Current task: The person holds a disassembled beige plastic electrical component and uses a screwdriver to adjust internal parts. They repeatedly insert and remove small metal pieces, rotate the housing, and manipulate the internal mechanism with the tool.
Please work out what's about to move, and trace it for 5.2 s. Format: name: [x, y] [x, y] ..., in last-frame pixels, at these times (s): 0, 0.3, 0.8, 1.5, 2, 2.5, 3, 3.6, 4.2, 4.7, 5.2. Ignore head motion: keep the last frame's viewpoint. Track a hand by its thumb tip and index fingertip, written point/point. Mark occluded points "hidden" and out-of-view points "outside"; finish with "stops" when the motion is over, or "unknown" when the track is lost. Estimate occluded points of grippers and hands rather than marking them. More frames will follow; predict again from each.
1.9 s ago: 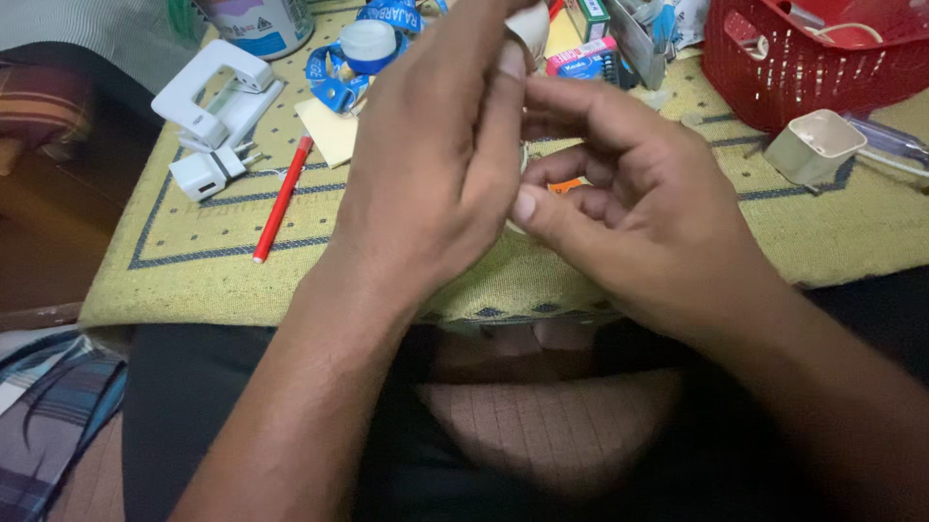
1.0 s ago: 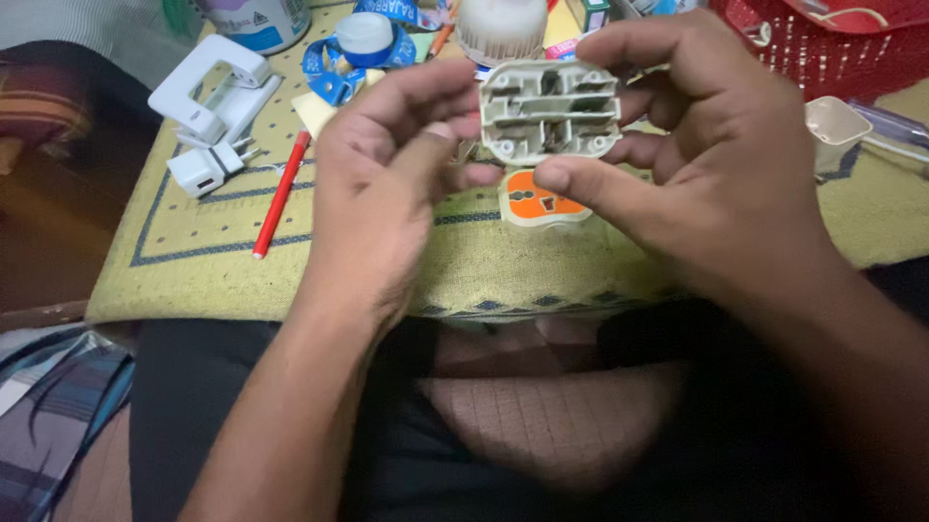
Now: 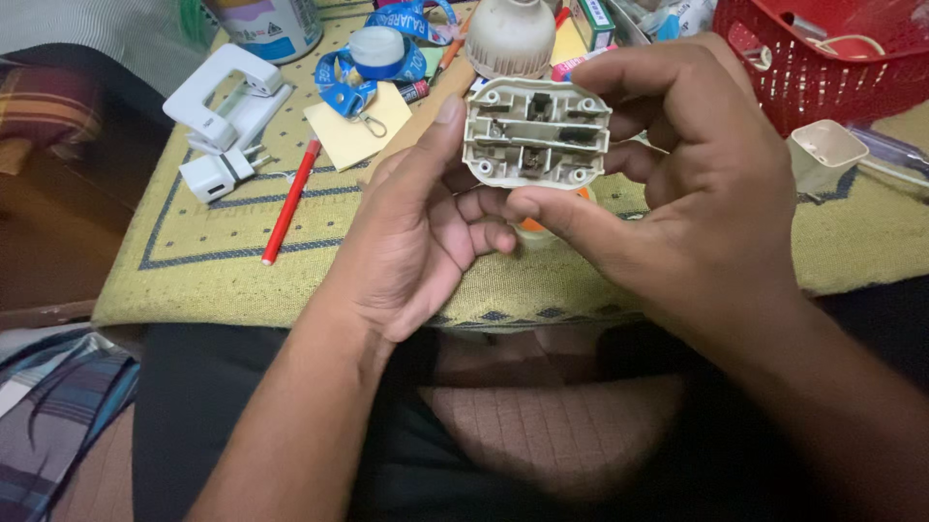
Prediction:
beige plastic plug housing: [536, 135] [538, 136] [553, 118] [567, 105] [570, 104] [566, 108] [573, 118] [570, 126] [569, 122] [573, 125] [568, 130]
left hand: [446, 103]/[515, 121] [447, 106]/[517, 121] [479, 137]/[522, 144] [516, 168]/[532, 159] [522, 166]/[544, 160] [531, 184]/[538, 157] [533, 181]/[547, 166] [543, 185]/[544, 178] stops
right hand: [516, 196]/[574, 69] [526, 203]/[585, 78] [540, 182]/[600, 75] [551, 155]/[610, 68] [561, 156]/[621, 75] [571, 160]/[618, 89] [566, 156]/[621, 88] [557, 173]/[626, 102] [563, 166]/[620, 90] [563, 158]/[613, 100] [547, 180]/[624, 82]

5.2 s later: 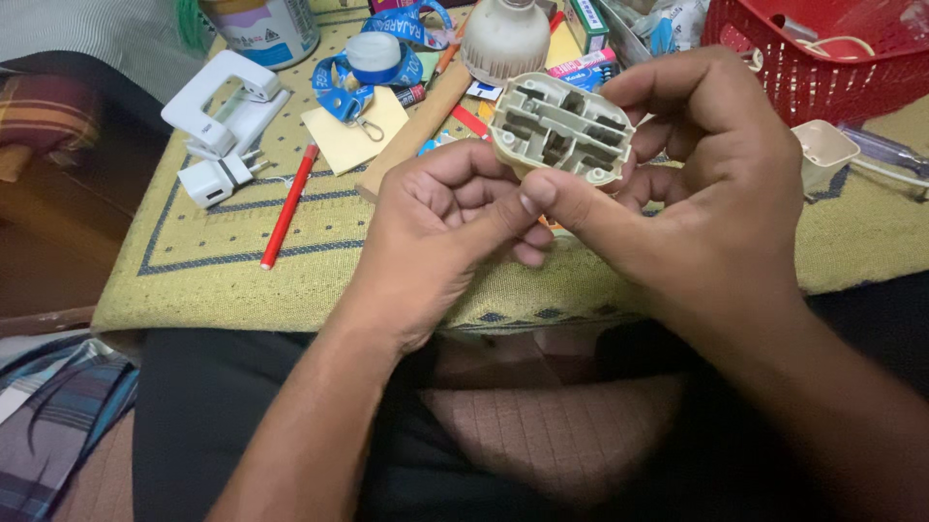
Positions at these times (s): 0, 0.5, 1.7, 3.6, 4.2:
beige plastic plug housing: [562, 132] [558, 133] [554, 127] [540, 115] [551, 118]
clear-handled tester screwdriver: [885, 149] [885, 149] [885, 149] hidden [786, 39]
left hand: [536, 189]/[540, 180] [536, 194]/[542, 178] [513, 175]/[529, 169] [496, 165]/[501, 164] [506, 176]/[509, 173]
right hand: [541, 181]/[615, 84] [545, 178]/[609, 94] [586, 145]/[614, 85] [896, 127]/[891, 131] [707, 112]/[678, 107]

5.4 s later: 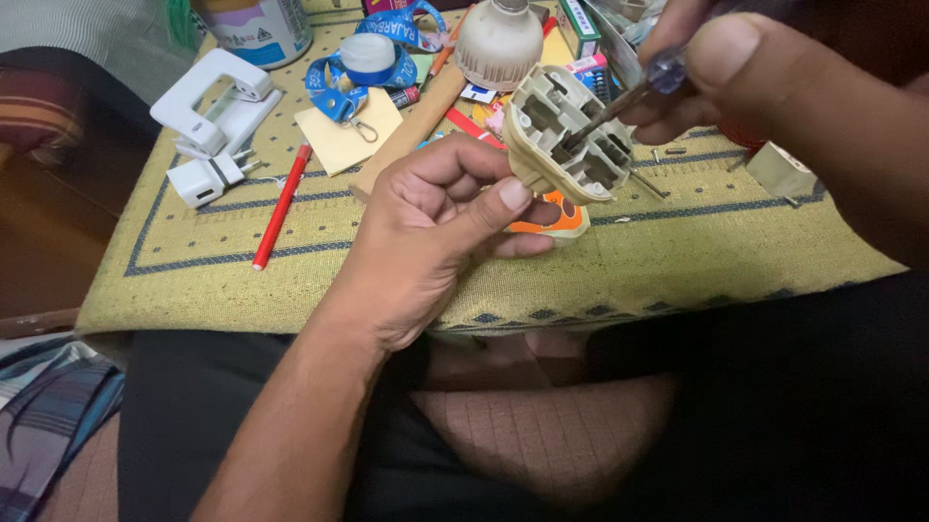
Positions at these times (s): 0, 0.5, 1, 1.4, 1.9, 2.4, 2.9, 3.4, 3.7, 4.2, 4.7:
beige plastic plug housing: [566, 136] [569, 141] [563, 145] [563, 143] [458, 97] [397, 79] [370, 67] [363, 84] [382, 83] [457, 111] [438, 116]
clear-handled tester screwdriver: [650, 83] [640, 83] [649, 87] [651, 81] [721, 93] [694, 138] [682, 146] [668, 155] stops
left hand: [516, 185]/[528, 177] [515, 187]/[526, 180] [517, 190]/[525, 183] [516, 187]/[524, 177] [423, 139]/[450, 120] [388, 136]/[421, 87] [363, 136]/[372, 89] [358, 140]/[366, 98] [367, 137]/[380, 106] [405, 137]/[417, 115] [405, 137]/[431, 109]
right hand: [706, 54]/[647, 86] [660, 45]/[628, 79] [672, 19]/[678, 3] [708, 42]/[715, 31] [708, 116]/[706, 110] [694, 171]/[721, 129] [607, 193]/[619, 146] [626, 160]/[650, 105] [736, 118]/[727, 114] [641, 175]/[642, 151] [631, 162]/[646, 153]

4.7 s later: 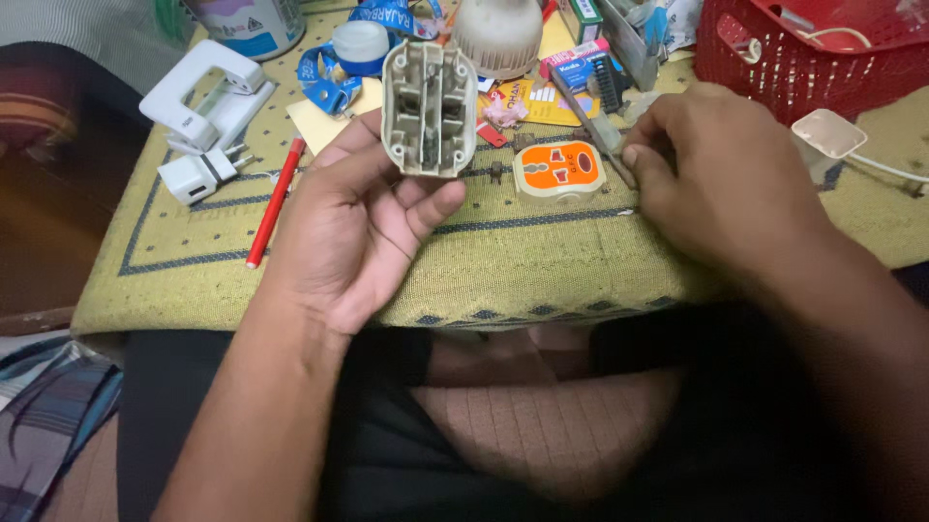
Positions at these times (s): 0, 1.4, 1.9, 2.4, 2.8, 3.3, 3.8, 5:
beige plastic plug housing: [428, 109] [408, 135] [451, 139] [466, 147] [458, 143] [426, 132] [427, 134] [437, 135]
small metal plug pin: hidden hidden hidden [527, 151] [551, 137] [565, 218] [565, 218] hidden
left hand: [394, 132]/[421, 101] [363, 128]/[422, 119] [403, 135]/[455, 109] [421, 137]/[475, 117] [410, 133]/[466, 108] [377, 121]/[428, 96] [378, 125]/[431, 102] [396, 128]/[425, 56]
right hand: [632, 153]/[649, 143] [578, 158]/[579, 142] [602, 146]/[599, 129] [547, 164]/[539, 138] [579, 153]/[574, 132] [598, 196]/[609, 176] [692, 145]/[700, 129] [554, 199]/[558, 195]

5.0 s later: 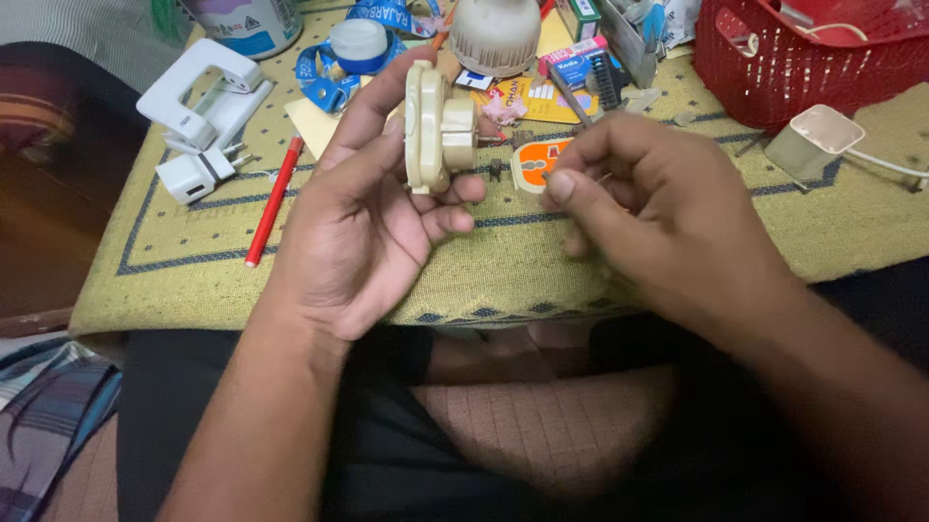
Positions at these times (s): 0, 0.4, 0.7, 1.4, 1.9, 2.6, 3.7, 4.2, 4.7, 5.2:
beige plastic plug housing: [437, 129] [465, 143] [470, 146] [474, 148] [467, 152] [463, 139] [498, 172] stops
clear-handled tester screwdriver: [642, 167] [642, 167] [642, 167] [642, 167] [642, 167] [642, 134] hidden hidden hidden hidden
thin metal needle file: [569, 96] [569, 96] [569, 96] [569, 96] [569, 96] [569, 96] [670, 84] [682, 102] [690, 104] [703, 75]
left hand: [395, 121]/[424, 49] [423, 129]/[455, 67] [429, 131]/[458, 72] [435, 133]/[463, 73] [457, 142]/[465, 85] [451, 144]/[459, 97] [498, 179]/[493, 99] stops
right hand: [555, 193]/[559, 189] [537, 165]/[529, 139] [534, 165]/[527, 137] [534, 167]/[525, 145] [680, 141]/[662, 137] [655, 152]/[669, 126] [655, 121]/[646, 127] [628, 130]/[609, 139] [638, 114]/[628, 111] [681, 53]/[673, 59]

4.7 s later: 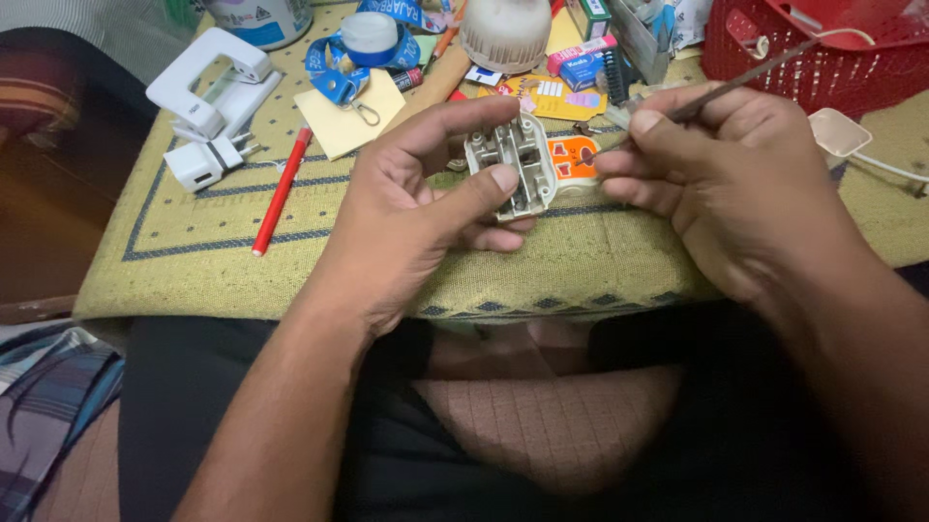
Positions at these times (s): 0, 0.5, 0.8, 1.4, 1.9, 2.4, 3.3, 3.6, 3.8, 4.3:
beige plastic plug housing: [511, 168] [509, 164] [511, 163] [506, 174] [502, 181] [496, 109] [490, 112] [490, 111] [495, 114] [497, 118]
thin metal needle file: [704, 100] [722, 69] [690, 64] [638, 97] [534, 113] [327, 62] [332, 92] [333, 91] [344, 99] [346, 106]
small metal plug pin: hidden hidden hidden hidden hidden [599, 91] [552, 112] [549, 113] [552, 115] [561, 122]
left hand: [512, 172]/[510, 100] [511, 173]/[506, 96] [514, 174]/[512, 96] [511, 183]/[527, 119] [519, 180]/[530, 152] [437, 93]/[455, 71] [414, 106]/[432, 90] [416, 105]/[435, 79] [421, 107]/[444, 86] [427, 112]/[446, 92]
right hand: [650, 111]/[639, 108] [697, 49]/[688, 55] [668, 54]/[656, 59] [564, 125]/[573, 120] [515, 164]/[532, 125] [607, 112]/[606, 70] [568, 124]/[566, 96] [568, 121]/[564, 103] [574, 105]/[568, 123] [593, 84]/[567, 171]

